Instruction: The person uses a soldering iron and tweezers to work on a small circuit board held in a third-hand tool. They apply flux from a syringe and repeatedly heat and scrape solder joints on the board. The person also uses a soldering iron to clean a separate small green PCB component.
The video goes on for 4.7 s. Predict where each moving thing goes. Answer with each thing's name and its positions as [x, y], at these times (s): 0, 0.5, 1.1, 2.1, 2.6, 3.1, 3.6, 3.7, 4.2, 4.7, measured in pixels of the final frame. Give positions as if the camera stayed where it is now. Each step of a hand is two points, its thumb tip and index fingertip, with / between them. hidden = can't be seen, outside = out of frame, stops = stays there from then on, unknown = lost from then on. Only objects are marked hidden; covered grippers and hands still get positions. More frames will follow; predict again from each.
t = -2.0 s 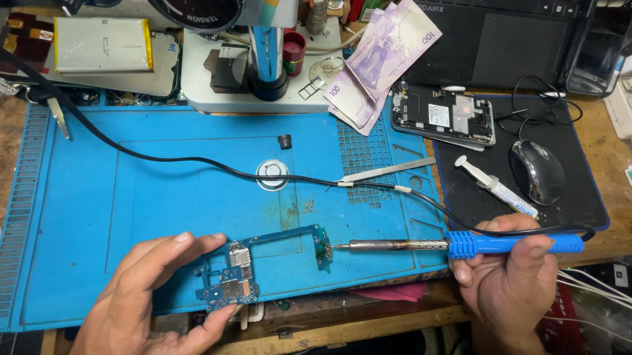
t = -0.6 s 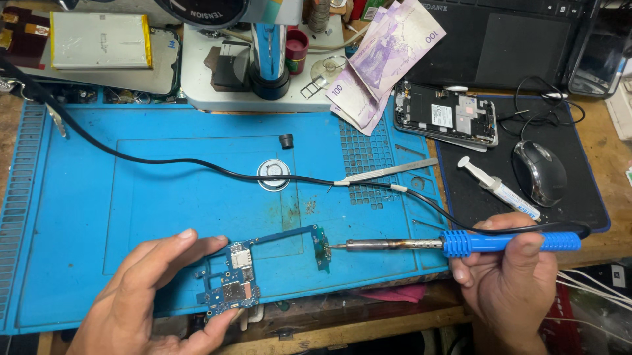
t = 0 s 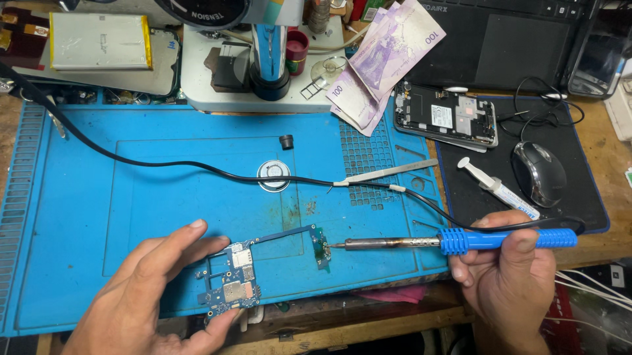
left hand: [230, 310]/[197, 220] [228, 311]/[197, 223] [229, 313]/[196, 226] [229, 311]/[183, 226] [229, 314]/[191, 228] stops
right hand: [537, 236]/[490, 233] [530, 232]/[487, 231] [526, 230]/[485, 231] [553, 248]/[495, 241] [536, 244]/[485, 241] [529, 242]/[485, 240] [528, 239]/[484, 239] [528, 240]/[484, 239] [525, 237]/[484, 239] [522, 237]/[483, 236]

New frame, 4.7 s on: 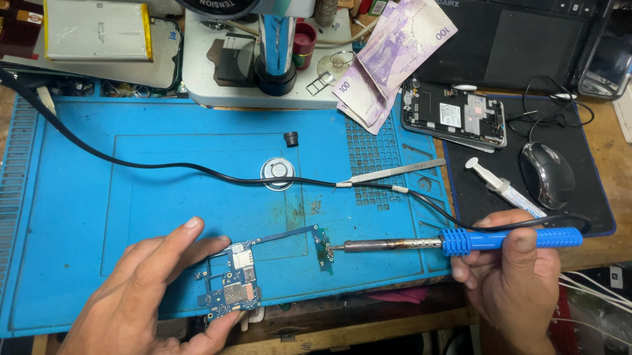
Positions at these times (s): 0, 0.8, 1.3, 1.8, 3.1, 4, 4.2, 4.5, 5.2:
blue-handled soldering iron: [454, 242] [454, 241] [475, 249] [462, 241] [453, 236] stops
left hand: [228, 311]/[191, 219] [229, 312]/[190, 220] [225, 303]/[176, 206] [226, 299]/[171, 211] [225, 304]/[178, 210] stops
right hand: [532, 233]/[491, 232] [534, 233]/[492, 233] [581, 245]/[518, 239] [558, 237]/[499, 234] [535, 230]/[493, 228] [532, 225]/[492, 225] [532, 224]/[492, 225] [532, 224]/[492, 224] [531, 225]/[493, 218]

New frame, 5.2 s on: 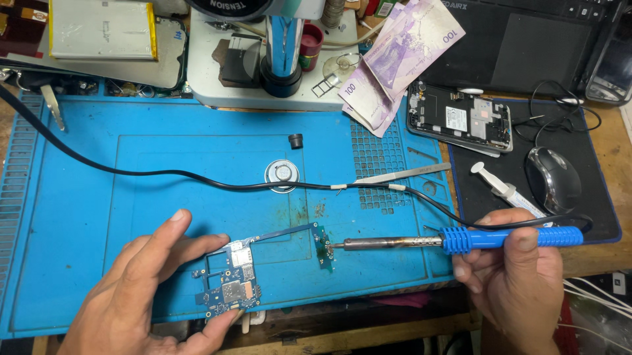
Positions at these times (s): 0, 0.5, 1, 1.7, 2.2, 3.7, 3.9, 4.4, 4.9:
blue-handled soldering iron: [454, 240] [480, 254] [470, 247] [462, 243] [463, 242] [460, 243] [461, 243] [461, 241] [454, 250]
blue phone circuit board with green end: [245, 267] [253, 263] [248, 264] [245, 262] [242, 261] [246, 264] [246, 264] [245, 264] [237, 253]
left hand: [231, 310]/[180, 212] [237, 302]/[186, 205] [234, 303]/[177, 217] [228, 306]/[175, 212] [226, 302]/[167, 211] [230, 305]/[175, 209] [231, 307]/[177, 210] [229, 306]/[173, 207] [225, 302]/[170, 195]
right hand: [533, 232]/[495, 225] [586, 248]/[522, 234] [570, 245]/[507, 239] [555, 238]/[500, 233] [560, 236]/[500, 233] [554, 236]/[500, 233] [555, 235]/[502, 230] [556, 234]/[499, 233] [551, 228]/[492, 237]

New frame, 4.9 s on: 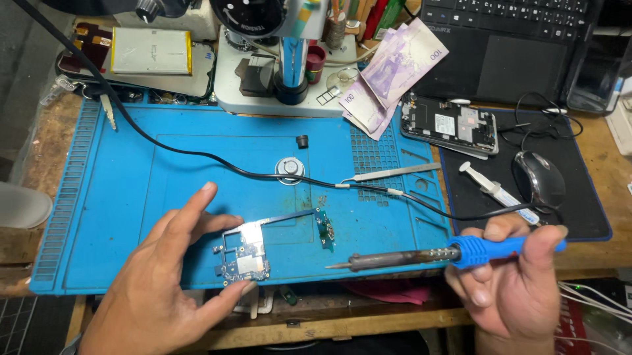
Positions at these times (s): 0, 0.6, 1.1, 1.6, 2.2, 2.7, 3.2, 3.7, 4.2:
blue-handled soldering iron: [462, 252] [581, 149] [553, 186] [534, 205] [525, 207] [516, 211] [501, 217] [491, 232] [487, 249]
blue phone circuit board with green end: [255, 246] [269, 245] stops
small piece of solder wire: hidden hidden hidden hidden hidden [174, 70] [123, 44] [114, 87] [345, 250]
left hand: [244, 286]/[204, 184] [244, 287]/[214, 191] [159, 123]/[151, 121] [172, 92]/[165, 88] [174, 92]/[162, 91] [162, 77]/[148, 78] [117, 66]/[106, 65] [103, 100]/[94, 101] [337, 255]/[341, 240]
right hand: [558, 235]/[500, 240] [625, 196]/[608, 204] [580, 231]/[546, 241] [596, 255]/[551, 249] [610, 262]/[549, 245] [613, 261]/[545, 244] [607, 246]/[536, 238] [603, 238]/[524, 245] [583, 242]/[516, 260]

